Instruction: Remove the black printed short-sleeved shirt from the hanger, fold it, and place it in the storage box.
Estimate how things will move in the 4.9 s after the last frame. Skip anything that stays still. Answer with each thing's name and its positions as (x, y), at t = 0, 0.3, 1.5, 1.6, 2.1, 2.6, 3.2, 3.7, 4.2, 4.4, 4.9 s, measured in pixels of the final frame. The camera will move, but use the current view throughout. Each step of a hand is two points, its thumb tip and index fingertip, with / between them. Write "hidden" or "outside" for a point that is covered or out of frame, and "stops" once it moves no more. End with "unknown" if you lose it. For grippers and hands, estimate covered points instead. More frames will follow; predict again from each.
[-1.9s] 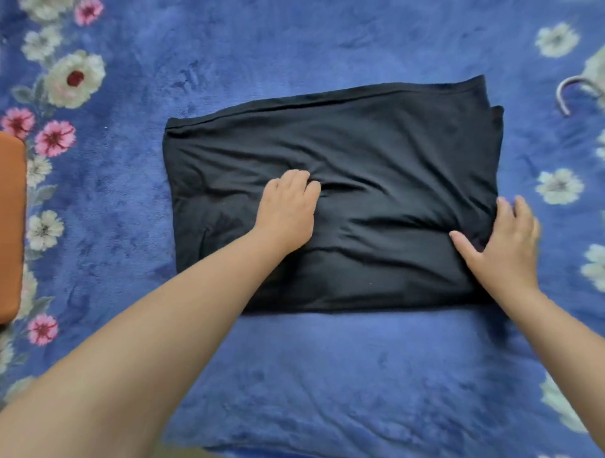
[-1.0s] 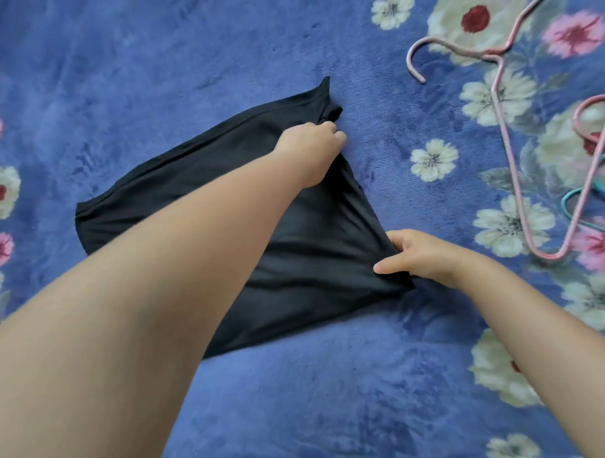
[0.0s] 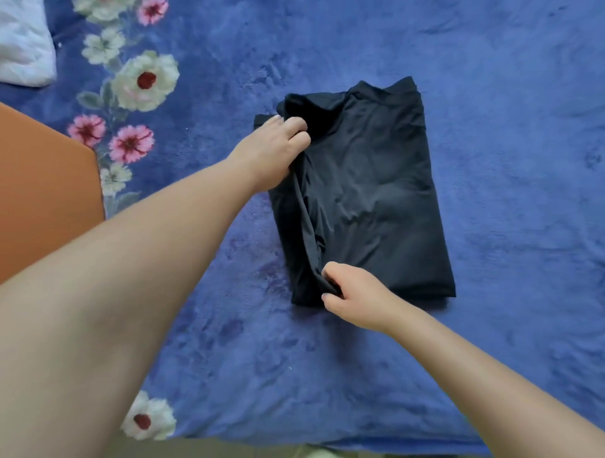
black short-sleeved shirt: (364, 198) (348, 195) (348, 182) (340, 151) (337, 135) (344, 134) (342, 149) (351, 182) (296, 219) (207, 201) outside
left hand: (273, 146)/(295, 137) (254, 171)/(266, 164) (298, 225)/(331, 211) (299, 202)/(305, 185) (280, 131)/(281, 142) (301, 127)/(298, 110) (281, 120)/(256, 133) (299, 176)/(297, 161) (229, 227)/(226, 191) (130, 209)/(140, 164) outside
right hand: (324, 291)/(335, 290) (307, 291)/(311, 293) (425, 225)/(386, 208) (413, 192)/(393, 172) (402, 108)/(418, 129) (386, 109)/(383, 95) (396, 102)/(421, 98) (401, 189)/(386, 187) (363, 198)/(345, 198) (269, 176)/(247, 172) outside

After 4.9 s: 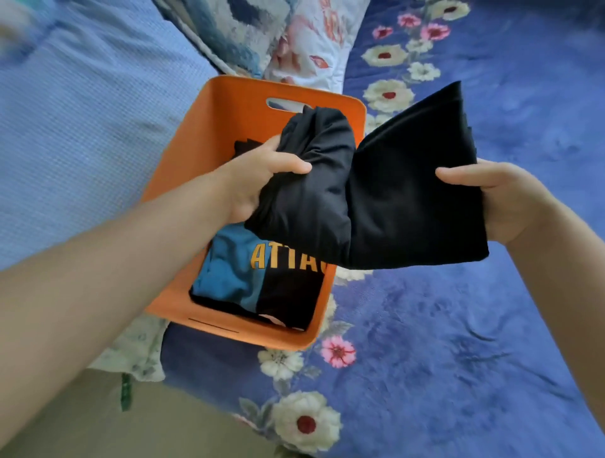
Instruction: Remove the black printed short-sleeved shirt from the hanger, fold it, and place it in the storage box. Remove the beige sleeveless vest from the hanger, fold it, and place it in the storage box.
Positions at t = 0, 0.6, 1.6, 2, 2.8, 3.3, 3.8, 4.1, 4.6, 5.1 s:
black short-sleeved shirt: (369, 194) (250, 258) (266, 273) (265, 272) hidden hidden hidden hidden hidden hidden
left hand: (316, 171)/(317, 139) (217, 220)/(213, 211) (214, 289)/(251, 242) (199, 275)/(247, 243) outside unknown
right hand: (442, 172)/(405, 162) (297, 255)/(301, 253) (296, 302)/(308, 248) (302, 289)/(307, 247) unknown

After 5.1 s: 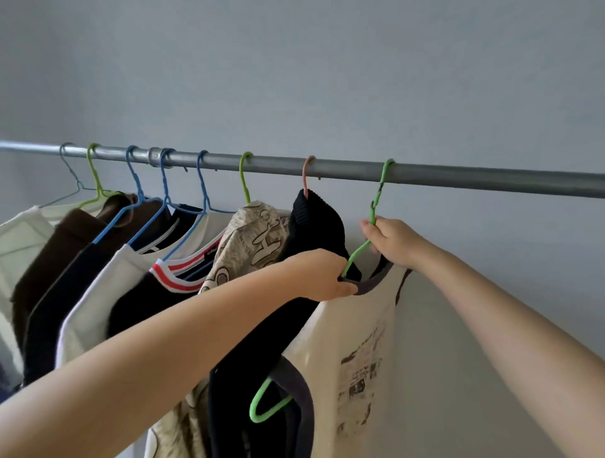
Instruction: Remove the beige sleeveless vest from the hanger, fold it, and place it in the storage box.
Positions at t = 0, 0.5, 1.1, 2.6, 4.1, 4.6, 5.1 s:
beige sleeveless vest with dark trim: (345, 378) (342, 355) (208, 413) outside outside outside outside
green clothes hanger: (372, 227) (362, 200) (59, 240) hidden outside outside outside
left hand: (358, 281)/(333, 282) (322, 241)/(306, 257) (28, 305)/outside unknown
right hand: (357, 218)/(365, 243) (347, 182)/(364, 212) (83, 205)/(138, 253) unknown

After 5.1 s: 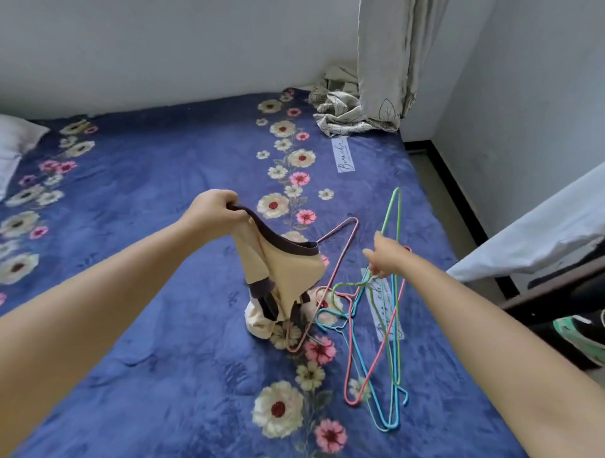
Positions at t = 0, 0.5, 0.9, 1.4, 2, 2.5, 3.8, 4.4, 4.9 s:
beige sleeveless vest with dark trim: (279, 279) (223, 241) (290, 112) outside (287, 130) (216, 182) hidden hidden outside
green clothes hanger: (378, 279) (381, 298) stops
left hand: (237, 211)/(227, 210) (112, 110)/(86, 96) outside unknown
right hand: (365, 254)/(370, 255) (268, 162)/(258, 172) outside unknown

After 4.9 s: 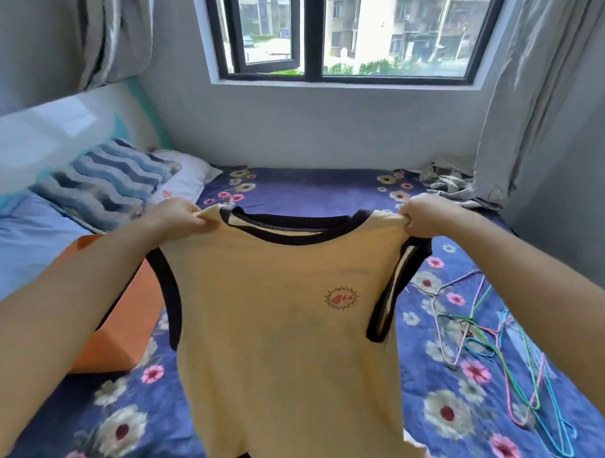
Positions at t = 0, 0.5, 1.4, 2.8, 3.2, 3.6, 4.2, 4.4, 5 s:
beige sleeveless vest with dark trim: (288, 345) (307, 295) (319, 332) (314, 292) stops
left hand: (231, 215)/(204, 230) (249, 209)/(247, 221) (291, 286)/(286, 279) (278, 237)/(278, 239) (280, 241)/(271, 243) (287, 243)/(288, 236) (295, 249)/(287, 246) stops
right hand: (412, 220)/(412, 228) (375, 216)/(374, 219) (356, 288)/(359, 294) (357, 240)/(356, 240) (358, 243)/(365, 245) (349, 246)/(353, 245) (334, 233)/(335, 236) (339, 236)/(335, 238) (341, 239)/(339, 239)

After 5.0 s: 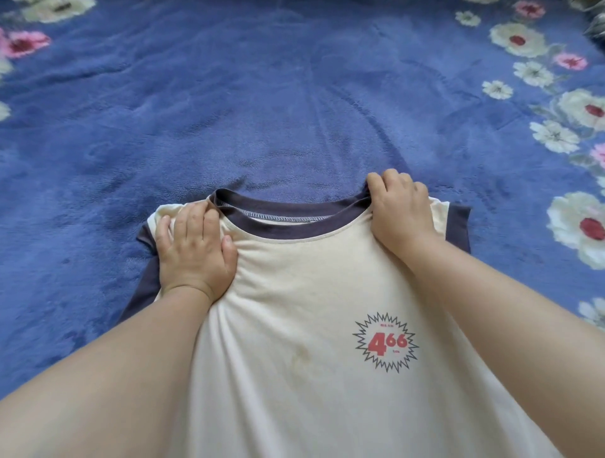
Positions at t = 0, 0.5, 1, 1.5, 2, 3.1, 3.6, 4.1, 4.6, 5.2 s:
beige sleeveless vest with dark trim: (307, 354) (292, 370) (292, 370) (292, 388) (284, 384) outside outside outside outside outside
left hand: (225, 233)/(208, 217) (228, 234)/(210, 219) (88, 222)/(71, 224) (145, 227)/(151, 228) (110, 224)/(112, 220) outside outside outside outside outside
right hand: (386, 196)/(375, 189) (320, 270)/(344, 248) (324, 266)/(350, 224) (324, 271)/(350, 227) (323, 268)/(350, 227) outside outside unknown

